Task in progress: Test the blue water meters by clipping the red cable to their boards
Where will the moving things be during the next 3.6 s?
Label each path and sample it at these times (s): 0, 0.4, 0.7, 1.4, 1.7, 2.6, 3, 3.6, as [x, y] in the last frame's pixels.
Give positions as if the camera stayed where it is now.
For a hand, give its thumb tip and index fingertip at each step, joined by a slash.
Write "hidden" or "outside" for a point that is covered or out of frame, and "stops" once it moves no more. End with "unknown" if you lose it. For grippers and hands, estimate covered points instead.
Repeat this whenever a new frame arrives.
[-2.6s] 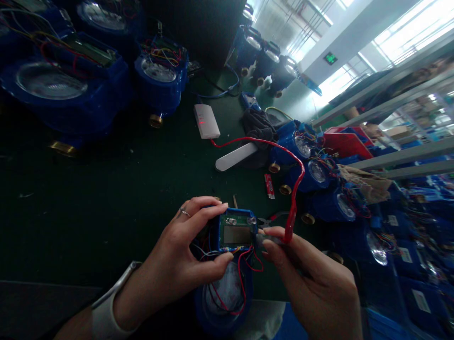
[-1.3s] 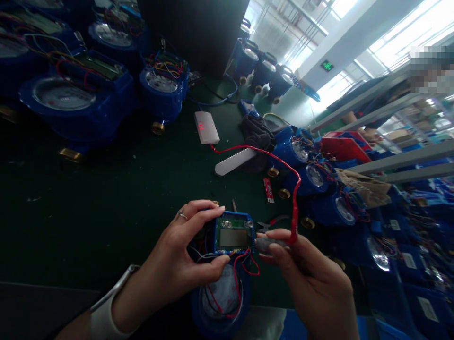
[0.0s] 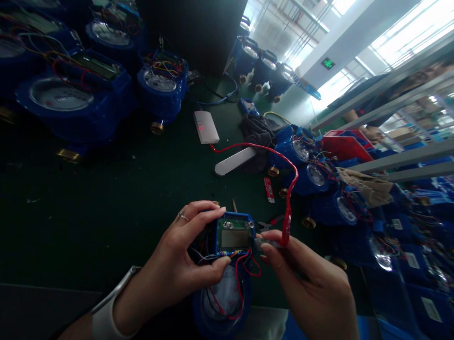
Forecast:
red test cable with clip: [291, 164] [289, 161] [290, 161] [290, 161] [290, 162] [290, 162] [290, 162] [285, 156]

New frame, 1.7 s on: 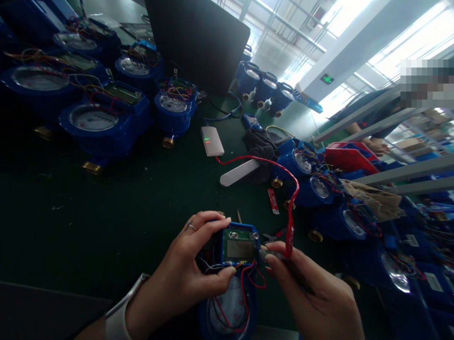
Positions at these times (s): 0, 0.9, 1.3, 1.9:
right hand: [273, 258]/[268, 247] [270, 259]/[267, 248] [271, 259]/[268, 248] [268, 253]/[259, 245]

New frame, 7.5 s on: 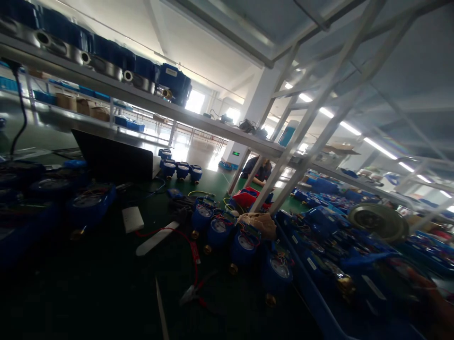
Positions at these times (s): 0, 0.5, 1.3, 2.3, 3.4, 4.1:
blue water meter: hidden [182, 305] [101, 335] outside [120, 333] [120, 333]
red-handled pliers: [196, 294] hidden hidden hidden [231, 324] outside

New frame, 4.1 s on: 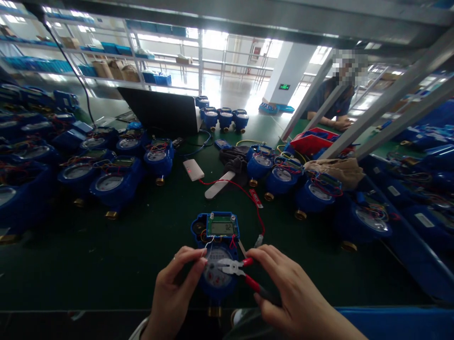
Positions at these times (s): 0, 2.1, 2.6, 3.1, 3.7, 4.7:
blue water meter: [217, 255] [217, 255] [217, 255] [217, 255] [220, 246] [220, 243]
red test cable with clip: [247, 192] hidden hidden [240, 179] [244, 175] [240, 172]
red-handled pliers: [247, 274] hidden hidden hidden hidden [260, 209]

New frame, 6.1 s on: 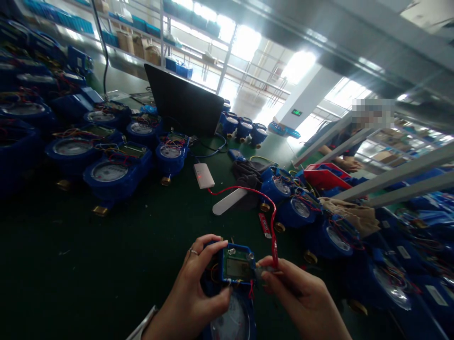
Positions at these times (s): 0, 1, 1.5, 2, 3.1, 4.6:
red test cable with clip: [266, 196] [261, 191] [258, 189] [264, 196] [265, 197] [267, 198]

